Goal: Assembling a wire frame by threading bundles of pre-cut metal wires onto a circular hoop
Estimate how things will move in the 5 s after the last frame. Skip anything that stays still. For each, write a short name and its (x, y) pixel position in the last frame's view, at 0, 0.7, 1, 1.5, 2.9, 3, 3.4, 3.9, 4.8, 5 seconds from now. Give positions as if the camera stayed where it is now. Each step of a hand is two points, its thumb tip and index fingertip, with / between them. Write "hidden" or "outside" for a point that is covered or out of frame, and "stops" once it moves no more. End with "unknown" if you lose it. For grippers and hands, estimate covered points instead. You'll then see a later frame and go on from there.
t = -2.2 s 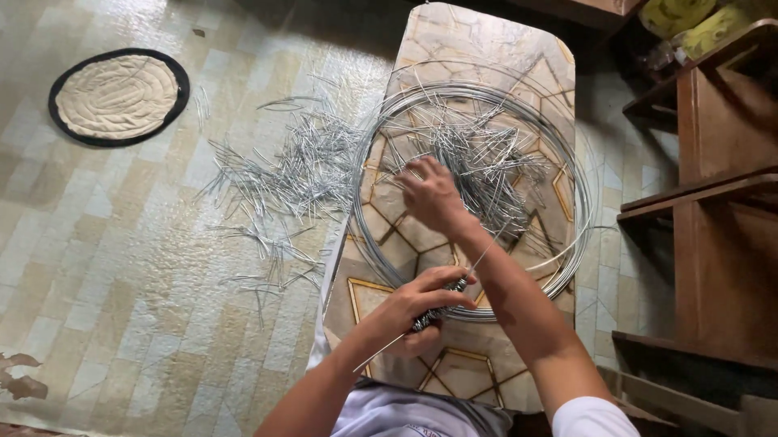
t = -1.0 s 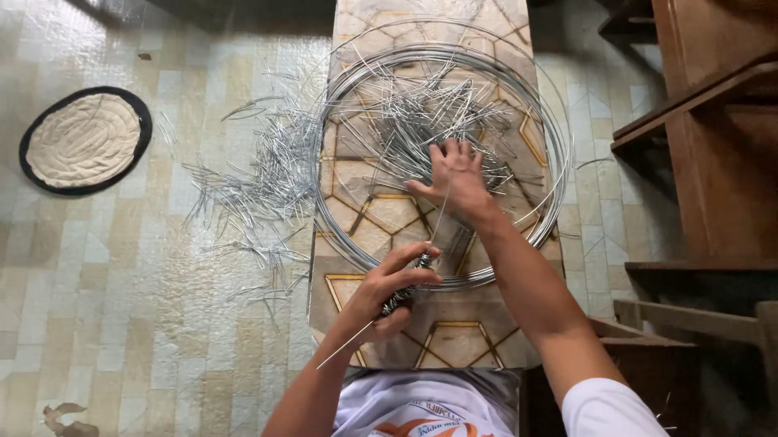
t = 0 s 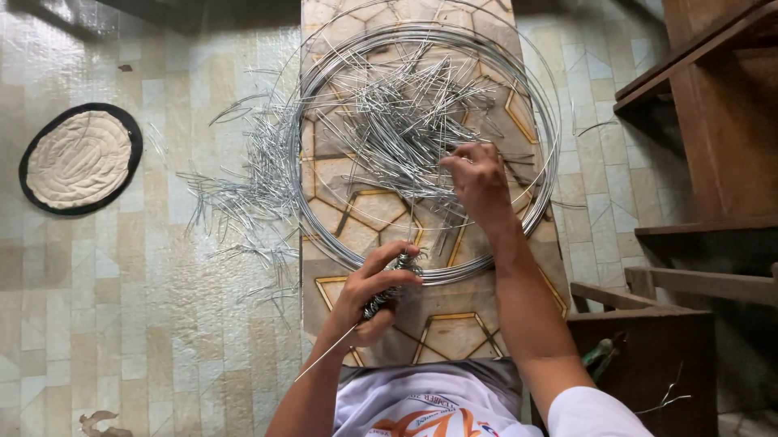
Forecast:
right hand: (451, 168)/(443, 166) (453, 173)/(446, 174) (461, 167)/(453, 166) (470, 152)/(471, 155) (461, 174)/(460, 164) (462, 176)/(462, 168) (457, 171)/(461, 171) (454, 200)/(453, 196) (446, 180)/(428, 171) (434, 189)/(421, 181)

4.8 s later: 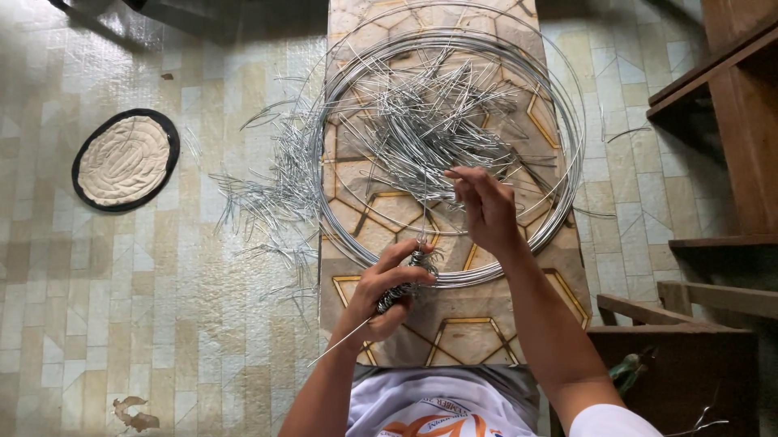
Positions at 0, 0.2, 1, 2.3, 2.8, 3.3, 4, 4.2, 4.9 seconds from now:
wire rod threaded with a bundle of short wires: (402, 282) (400, 283) (401, 282) (393, 283) (392, 285) (396, 280) (417, 255) (426, 251) (441, 246)
left hand: (407, 304)/(431, 282) (407, 304)/(431, 282) (405, 304)/(428, 280) (400, 309)/(424, 284) (400, 309)/(424, 284) (394, 297)/(390, 242) (329, 250)/(420, 207) (347, 235)/(423, 208) (445, 260)/(448, 210)
right hand: (462, 182)/(445, 173) (450, 191)/(438, 183) (460, 235)/(465, 228) (432, 162)/(424, 157) (434, 204)/(429, 203) (437, 235)/(431, 232) (491, 235)/(492, 230) (487, 239)/(488, 234) (505, 222)/(498, 224)

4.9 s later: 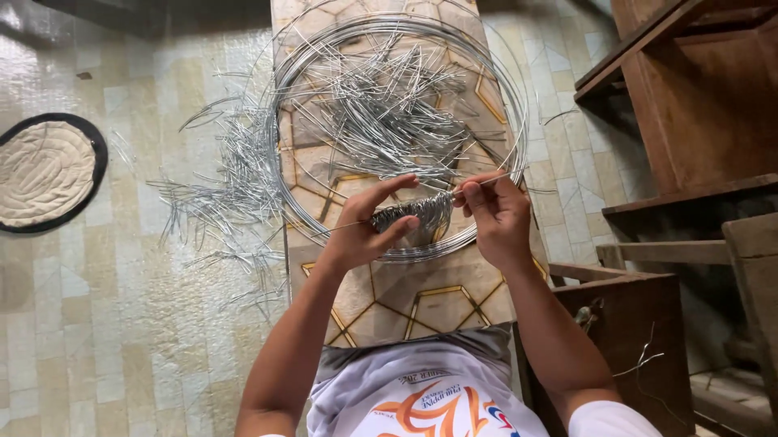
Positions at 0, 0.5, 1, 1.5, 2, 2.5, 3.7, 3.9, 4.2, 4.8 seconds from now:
wire rod threaded with a bundle of short wires: (412, 212) (413, 222) (409, 233) (414, 248) (420, 250) (401, 251) (397, 249) stops
left hand: (418, 225)/(416, 176) (426, 236)/(438, 203) (426, 244)/(444, 214) (416, 273)/(448, 237) (413, 287)/(455, 235) (401, 278)/(433, 223) (400, 278)/(431, 228) (399, 278)/(432, 227) (397, 281)/(429, 229) (400, 274)/(417, 218)
right hand: (470, 183)/(463, 187) (470, 191)/(466, 193) (465, 201)/(462, 201) (456, 205)/(448, 200) (444, 202)/(437, 196) (465, 127)/(464, 126) (454, 153)/(448, 148) (446, 195)/(438, 190) (462, 174)/(463, 170) (433, 205)/(425, 193)

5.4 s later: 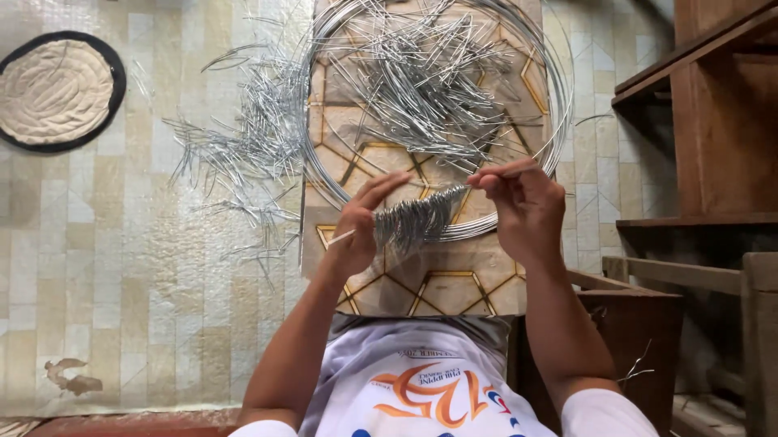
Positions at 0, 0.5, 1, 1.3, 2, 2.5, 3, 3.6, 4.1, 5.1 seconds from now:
wire rod threaded with a bundle of short wires: (418, 212) (421, 202) (425, 218) (432, 206) (424, 210) (419, 205) (413, 211) (412, 213) (415, 205) (416, 208)
left hand: (364, 216)/(407, 178) (344, 191)/(423, 177) (416, 276)/(452, 225) (438, 268)/(461, 206) (435, 258)/(467, 198) (412, 230)/(448, 198) (423, 243)/(443, 189) (414, 225)/(440, 183) (384, 236)/(384, 209) (368, 237)/(383, 239)
right hand: (481, 177)/(482, 175) (508, 162)/(503, 164) (472, 155)/(473, 154) (469, 152)/(466, 153) (462, 153)/(459, 158) (459, 167)/(460, 169) (457, 159)/(455, 158) (457, 162)/(455, 163) (464, 159)/(462, 162) (464, 158)/(463, 161)

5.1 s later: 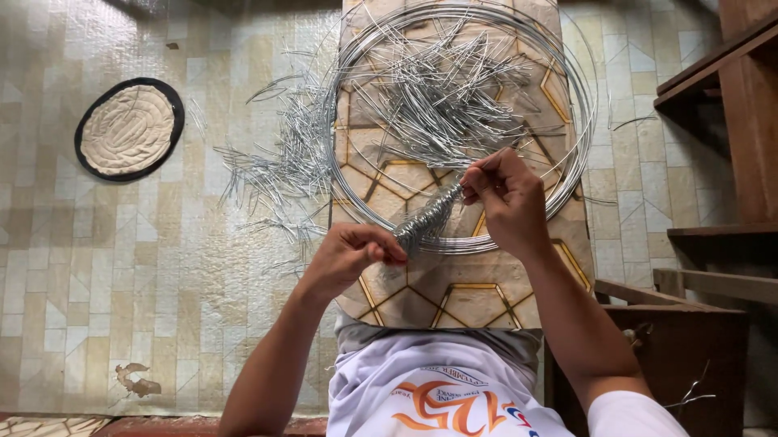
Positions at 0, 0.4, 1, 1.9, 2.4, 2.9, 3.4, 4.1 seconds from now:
wire rod threaded with a bundle of short wires: (428, 218) (427, 220) (421, 224) (412, 224) (409, 220) (403, 222) stops
left hand: (381, 246)/(398, 249) (416, 245)/(409, 266) (434, 269)/(427, 178) (458, 176)/(476, 184) (453, 179)/(460, 198) (438, 179)/(434, 204) (442, 181)/(436, 202) (441, 178)/(431, 197)
right hand: (474, 169)/(473, 172) (464, 174)/(466, 178) (460, 167)/(460, 169) (454, 164)/(455, 171) (451, 161)/(449, 169) (481, 164)/(485, 159) (393, 151)/(384, 146) (488, 125)/(491, 119)

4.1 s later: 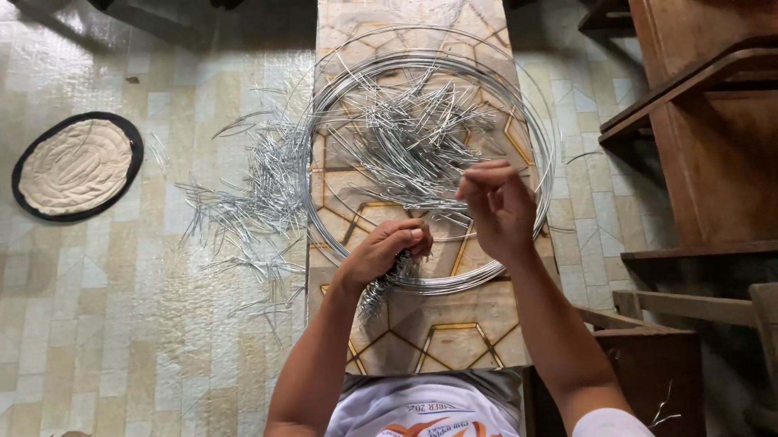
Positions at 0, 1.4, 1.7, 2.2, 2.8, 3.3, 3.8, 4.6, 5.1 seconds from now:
pile of short cut silver wires: (419, 148) (419, 148) (419, 148) (414, 146) (411, 149) (419, 156) (420, 150) (438, 160) (436, 163)
right hand: (464, 181)/(468, 175) (426, 202)/(433, 202) (427, 180)/(433, 181) (356, 100)/(368, 72) (377, 93)/(379, 98) (422, 185)/(419, 178) (374, 115)/(378, 105) (390, 192)/(377, 179) (350, 176)/(357, 172)

